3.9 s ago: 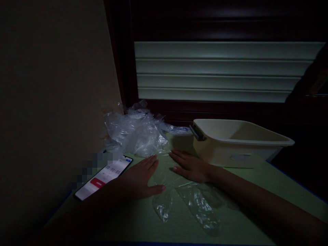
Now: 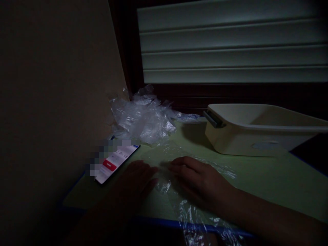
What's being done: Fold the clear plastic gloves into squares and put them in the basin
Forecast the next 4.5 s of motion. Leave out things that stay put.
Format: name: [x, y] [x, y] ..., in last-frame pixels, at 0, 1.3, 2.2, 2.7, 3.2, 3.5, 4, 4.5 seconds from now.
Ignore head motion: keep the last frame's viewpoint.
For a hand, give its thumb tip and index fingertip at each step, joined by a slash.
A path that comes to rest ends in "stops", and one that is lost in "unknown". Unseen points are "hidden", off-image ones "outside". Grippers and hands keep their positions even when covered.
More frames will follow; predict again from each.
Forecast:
left hand: [156, 178]/[158, 175] [162, 197]/[162, 194] [164, 197]/[164, 189] [165, 205]/[172, 189] [165, 207]/[171, 189] [163, 194]/[165, 200] [163, 190]/[164, 198] [160, 189]/[169, 189]
right hand: [178, 180]/[166, 172] [189, 177]/[177, 178] [186, 180]/[176, 183] [197, 226]/[186, 214] [192, 208]/[189, 217] [185, 208]/[184, 214] [192, 232]/[172, 198] [183, 193]/[178, 188]

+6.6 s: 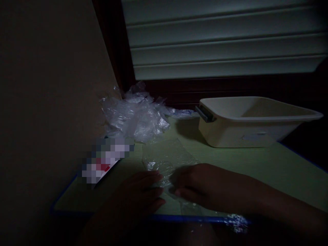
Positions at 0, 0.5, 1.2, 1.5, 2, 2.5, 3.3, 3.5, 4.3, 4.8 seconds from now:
right hand: [177, 194]/[185, 199] [178, 186]/[177, 186] [174, 177]/[167, 176] [174, 177]/[172, 178] [202, 209]/[189, 207] [195, 205]/[183, 208] [178, 169]/[175, 175] [177, 171]/[171, 171] [171, 181]/[171, 183] [171, 182]/[167, 182]

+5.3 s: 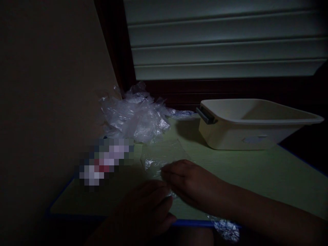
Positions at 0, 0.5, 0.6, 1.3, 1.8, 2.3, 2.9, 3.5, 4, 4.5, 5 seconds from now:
clear plastic glove: [170, 172] [171, 172] [171, 172] [177, 172] stops
left hand: [176, 214]/[172, 205] [175, 210]/[172, 202] [173, 210]/[173, 199] [190, 211]/[189, 204] [191, 212]/[189, 202] [192, 210]/[189, 199] [193, 211]/[190, 200] [192, 213]/[190, 200] [195, 209]/[191, 196] [198, 213]/[191, 204] [194, 217]/[191, 201]
right hand: [168, 186]/[161, 183] [171, 175]/[165, 174] [172, 175]/[165, 174] [216, 194]/[205, 194] [209, 202]/[207, 208] [199, 183]/[197, 186] [202, 181]/[202, 186] [195, 177]/[195, 175] [196, 177]/[195, 182] [195, 175]/[193, 182] [182, 173]/[181, 179]

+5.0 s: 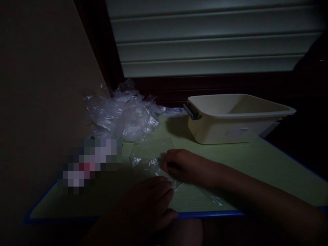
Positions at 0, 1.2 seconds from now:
left hand: [177, 211]/[176, 196] [175, 205]/[176, 189]
right hand: [168, 169]/[167, 176] [176, 153]/[173, 156]

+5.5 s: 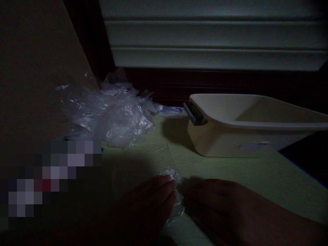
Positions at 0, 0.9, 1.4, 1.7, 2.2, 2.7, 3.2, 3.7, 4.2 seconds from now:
clear plastic glove: [163, 186] [165, 187] [175, 197] [175, 198] [170, 205] [166, 198] [164, 197] [162, 200] [157, 185]
right hand: [194, 215]/[186, 220] [192, 198]/[179, 198] [200, 194]/[198, 207] [194, 191]/[185, 195] [191, 185]/[180, 190] unknown

